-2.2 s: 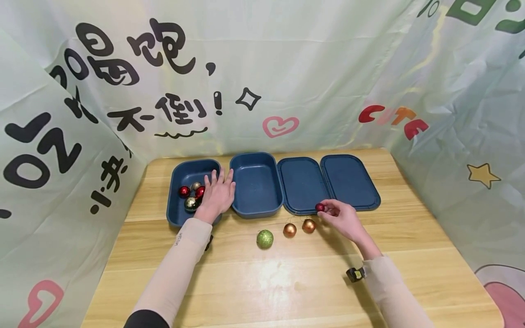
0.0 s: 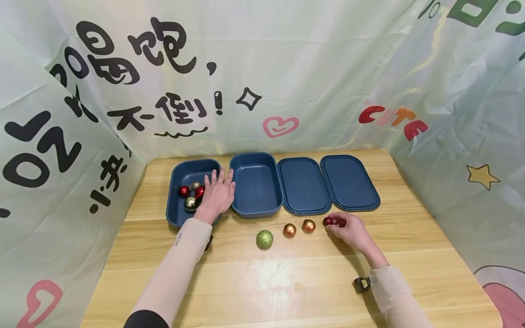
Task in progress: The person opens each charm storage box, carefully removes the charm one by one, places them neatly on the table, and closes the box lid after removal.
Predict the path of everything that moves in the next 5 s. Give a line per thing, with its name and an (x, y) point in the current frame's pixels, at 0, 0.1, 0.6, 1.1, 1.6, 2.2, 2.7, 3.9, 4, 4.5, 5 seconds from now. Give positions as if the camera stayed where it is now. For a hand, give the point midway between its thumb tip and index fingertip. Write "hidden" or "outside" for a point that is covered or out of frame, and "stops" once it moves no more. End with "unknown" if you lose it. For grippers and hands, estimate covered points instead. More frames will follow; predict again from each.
right hand: (333, 224) (333, 224) (335, 222) (322, 198) (282, 186) (243, 185) (219, 192) (193, 200) (193, 201) (192, 207) (192, 205)

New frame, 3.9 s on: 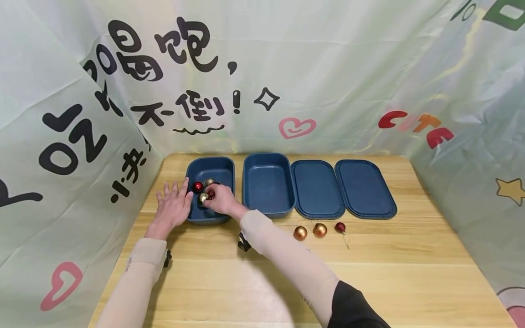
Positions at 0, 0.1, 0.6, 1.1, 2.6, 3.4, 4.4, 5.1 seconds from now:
large shiny gold ball ornament: (203, 198) (203, 198) (203, 199) (201, 197) (241, 231) (257, 258) (266, 258) (269, 264)
right hand: (207, 197) (207, 197) (206, 204) (206, 201) (246, 235) (263, 263) (271, 262) (274, 267)

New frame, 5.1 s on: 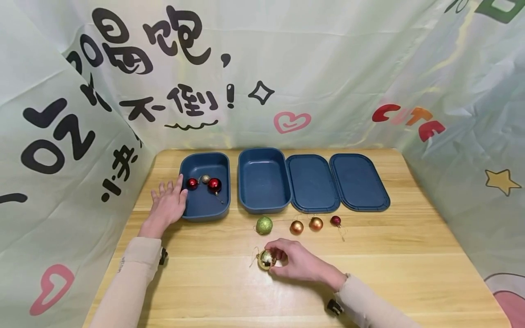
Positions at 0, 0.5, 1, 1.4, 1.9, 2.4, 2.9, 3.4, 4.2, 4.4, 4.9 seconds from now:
large shiny red ball ornament: (214, 185) (214, 185) (214, 185) (214, 185) (214, 185) (214, 185) (209, 186) (210, 184) (206, 188) (203, 187) (202, 183)
right hand: (272, 262) (271, 261) (270, 254) (263, 222) (240, 186) (220, 180) (213, 179) (213, 180) (210, 190) (207, 188) (206, 185)

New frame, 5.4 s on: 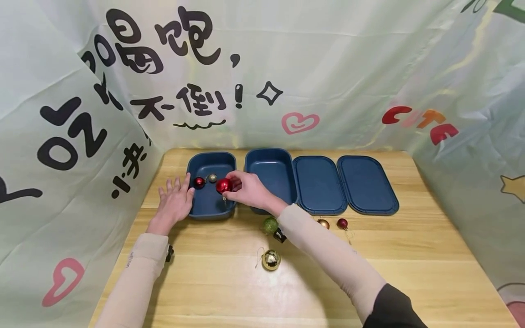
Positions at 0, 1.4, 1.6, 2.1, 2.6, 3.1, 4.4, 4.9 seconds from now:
large shiny red ball ornament: (224, 187) (267, 204) (273, 207) (285, 215) (296, 227) (304, 240) (309, 250) (309, 250)
right hand: (227, 188) (270, 206) (276, 209) (288, 218) (300, 229) (308, 242) (313, 252) (313, 253)

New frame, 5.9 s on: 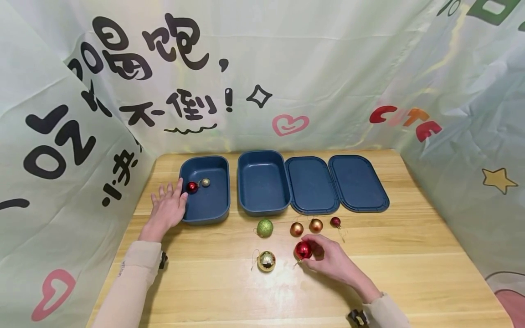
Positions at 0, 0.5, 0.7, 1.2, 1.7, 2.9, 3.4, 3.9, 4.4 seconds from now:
right hand: (307, 253) (304, 234) (296, 218) (261, 194) (235, 184) (199, 183) (196, 186) (194, 186) (192, 189)

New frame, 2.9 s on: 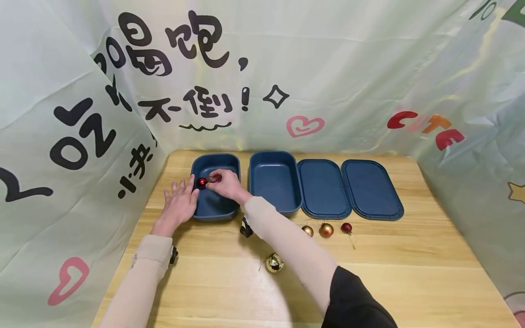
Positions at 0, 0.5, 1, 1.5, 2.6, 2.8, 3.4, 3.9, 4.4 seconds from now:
medium shiny red ball ornament: (202, 183) (202, 183) (201, 182) (202, 185) (212, 180) (214, 179) (231, 183) (257, 188) (280, 197)
right hand: (211, 181) (209, 183) (206, 183) (204, 186) (215, 180) (218, 180) (234, 185) (261, 190) (284, 200)

